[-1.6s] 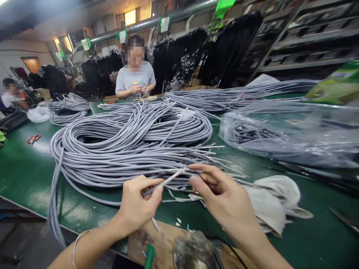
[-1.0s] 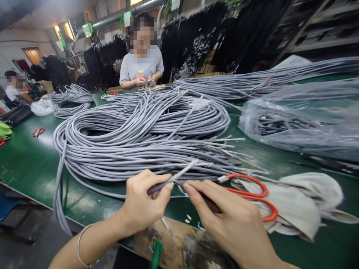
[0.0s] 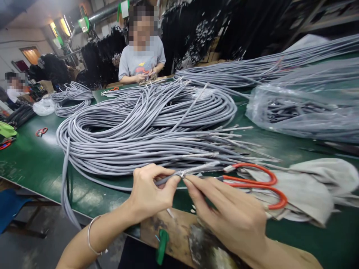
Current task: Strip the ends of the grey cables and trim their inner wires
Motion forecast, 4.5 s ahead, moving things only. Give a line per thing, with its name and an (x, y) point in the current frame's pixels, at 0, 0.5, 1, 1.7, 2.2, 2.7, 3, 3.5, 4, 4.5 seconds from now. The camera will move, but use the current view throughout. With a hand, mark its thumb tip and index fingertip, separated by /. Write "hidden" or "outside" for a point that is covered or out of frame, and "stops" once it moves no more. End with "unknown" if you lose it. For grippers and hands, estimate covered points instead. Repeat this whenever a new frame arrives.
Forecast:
grey cable with stripped end: (175, 176) (176, 176) (169, 171) (174, 172) (166, 168) (174, 171) (170, 170) (177, 174) stops
thin metal pick with dark brown handle: (211, 189) (210, 190) (218, 185) (222, 190) (219, 189) (215, 187) (224, 191) (219, 192) (215, 191) (216, 193)
left hand: (176, 176)/(178, 177) (173, 177)/(177, 178) (173, 171)/(174, 172) (174, 174)/(177, 174) (169, 170)/(172, 171) (169, 171)/(175, 172) (167, 170)/(171, 171) (171, 174)/(176, 176) (174, 176)/(178, 178) (174, 176)/(179, 178)
right hand: (188, 179)/(183, 179) (192, 179)/(185, 183) (202, 172)/(196, 176) (200, 175)/(193, 180) (187, 204)/(178, 208) (201, 176)/(197, 181) (204, 171)/(200, 180) (195, 176)/(191, 184) (191, 176)/(188, 185) (196, 177)/(192, 182)

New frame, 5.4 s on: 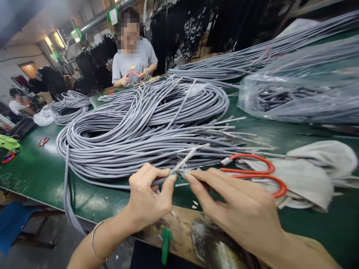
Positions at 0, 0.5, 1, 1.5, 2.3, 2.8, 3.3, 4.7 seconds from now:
grey cable with stripped end: (171, 173) (173, 175) (174, 173) (165, 169) (173, 169) (173, 169) (175, 175) (175, 168)
thin metal pick with dark brown handle: (208, 187) (213, 190) (205, 198) (216, 195) (215, 184) (214, 187) (208, 196) (205, 181)
left hand: (172, 174)/(172, 177) (174, 176)/(175, 178) (174, 175)/(177, 180) (166, 165)/(167, 166) (171, 172)/(174, 168) (172, 173)/(173, 168) (172, 174)/(173, 173) (172, 171)/(180, 173)
right hand: (190, 173)/(186, 179) (187, 172)/(187, 184) (187, 179)/(184, 182) (189, 183)/(184, 190) (194, 169)/(191, 175) (193, 171)/(190, 175) (188, 180)/(186, 187) (184, 168)/(182, 176)

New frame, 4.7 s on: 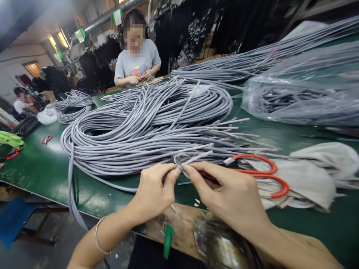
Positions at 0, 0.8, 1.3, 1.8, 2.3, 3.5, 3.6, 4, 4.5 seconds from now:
grey cable with stripped end: (178, 166) (172, 169) (173, 170) (167, 166) (168, 162) (169, 163) (175, 165) (171, 163) (172, 163)
thin metal pick with dark brown handle: (209, 178) (225, 188) (220, 188) (211, 183) (203, 179) (200, 183) stops
left hand: (175, 169)/(183, 171) (174, 169)/(177, 170) (175, 171)/(177, 170) (171, 167)/(176, 168) (167, 163)/(174, 172) (173, 160)/(173, 174) (175, 163)/(174, 178) (172, 161)/(170, 174) (171, 163)/(171, 173)
right hand: (188, 165)/(186, 174) (196, 170)/(195, 176) (195, 171)/(193, 179) unknown

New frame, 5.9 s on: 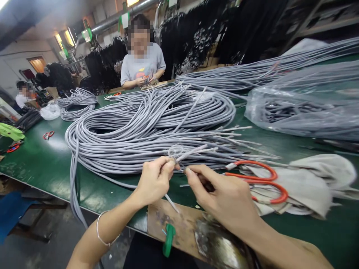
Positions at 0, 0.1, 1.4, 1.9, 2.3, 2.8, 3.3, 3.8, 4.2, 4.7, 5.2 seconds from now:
grey cable with stripped end: (175, 161) (175, 161) (155, 154) (168, 157) (171, 160) (173, 164) (169, 162) (161, 161) (172, 165) (175, 168) (173, 166)
thin metal pick with dark brown handle: (204, 183) (203, 182) hidden (196, 167) (202, 167) (197, 164) (194, 167) (204, 161) (253, 144) (244, 179) (246, 172)
left hand: (173, 161)/(179, 171) (174, 161)/(179, 172) (161, 159)/(165, 163) (166, 159)/(170, 169) (170, 162)/(175, 167) (176, 161)/(169, 179) (173, 155)/(169, 170) (160, 147)/(169, 156) (173, 164)/(175, 174) (172, 168)/(179, 168) (165, 164)/(170, 166)

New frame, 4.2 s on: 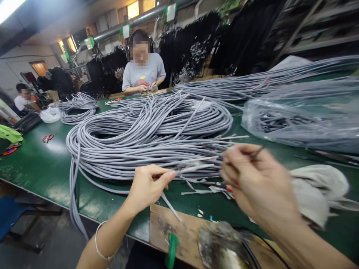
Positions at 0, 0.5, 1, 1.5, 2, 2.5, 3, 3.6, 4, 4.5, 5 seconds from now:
grey cable with stripped end: (175, 173) (179, 176) (177, 173) (172, 169) (161, 161) (180, 175) (181, 176) (182, 178) (183, 177) (187, 174) (182, 179)
thin metal pick with dark brown handle: (255, 155) (248, 190) (249, 182) (234, 183) (230, 184) hidden hidden hidden (217, 186) stops
left hand: (177, 172)/(178, 182) (176, 176)/(183, 176) (169, 172)/(174, 174) (167, 170)/(172, 174) (153, 161)/(155, 163) (176, 177)/(178, 177) (178, 177)/(180, 177) (180, 177)/(182, 179) (184, 180)/(183, 178) (180, 180)/(191, 176) (168, 187)/(189, 189)
right hand: (227, 149)/(230, 156) (209, 172)/(212, 182) (214, 169)/(227, 184) (187, 186)/(193, 191) (197, 181)/(199, 174) (206, 176)/(201, 179) (204, 175)/(201, 182) (200, 173)/(203, 184) (191, 174)/(196, 187) (197, 175)/(195, 181) (198, 171)/(193, 175)

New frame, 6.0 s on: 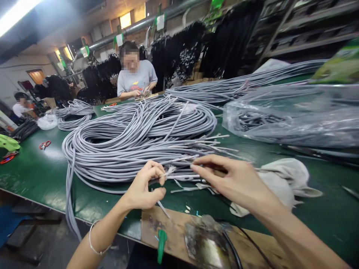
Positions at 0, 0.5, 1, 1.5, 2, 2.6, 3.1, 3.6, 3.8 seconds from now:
grey cable with stripped end: (165, 175) (173, 182) (170, 180) (170, 186) (164, 185) (168, 182) (170, 187) (174, 190) (166, 187)
thin metal pick with dark brown handle: (217, 171) (205, 188) (204, 181) (199, 183) (199, 189) (202, 187) (198, 182) (193, 187) hidden
left hand: (169, 187)/(161, 187) (179, 179)/(177, 189) (171, 172)/(167, 188) (175, 174)/(171, 188) (166, 166)/(161, 180) (178, 177)/(168, 183) (176, 179)/(168, 187) (181, 184)/(172, 192) (168, 181)/(165, 192)
right hand: (189, 164)/(189, 168) (181, 174)/(177, 172) (184, 170)/(191, 183) (171, 185)/(174, 189) (174, 179)/(183, 191) (177, 175)/(184, 186) (172, 180)/(179, 187) (176, 179)/(180, 190) (181, 164)/(188, 174)

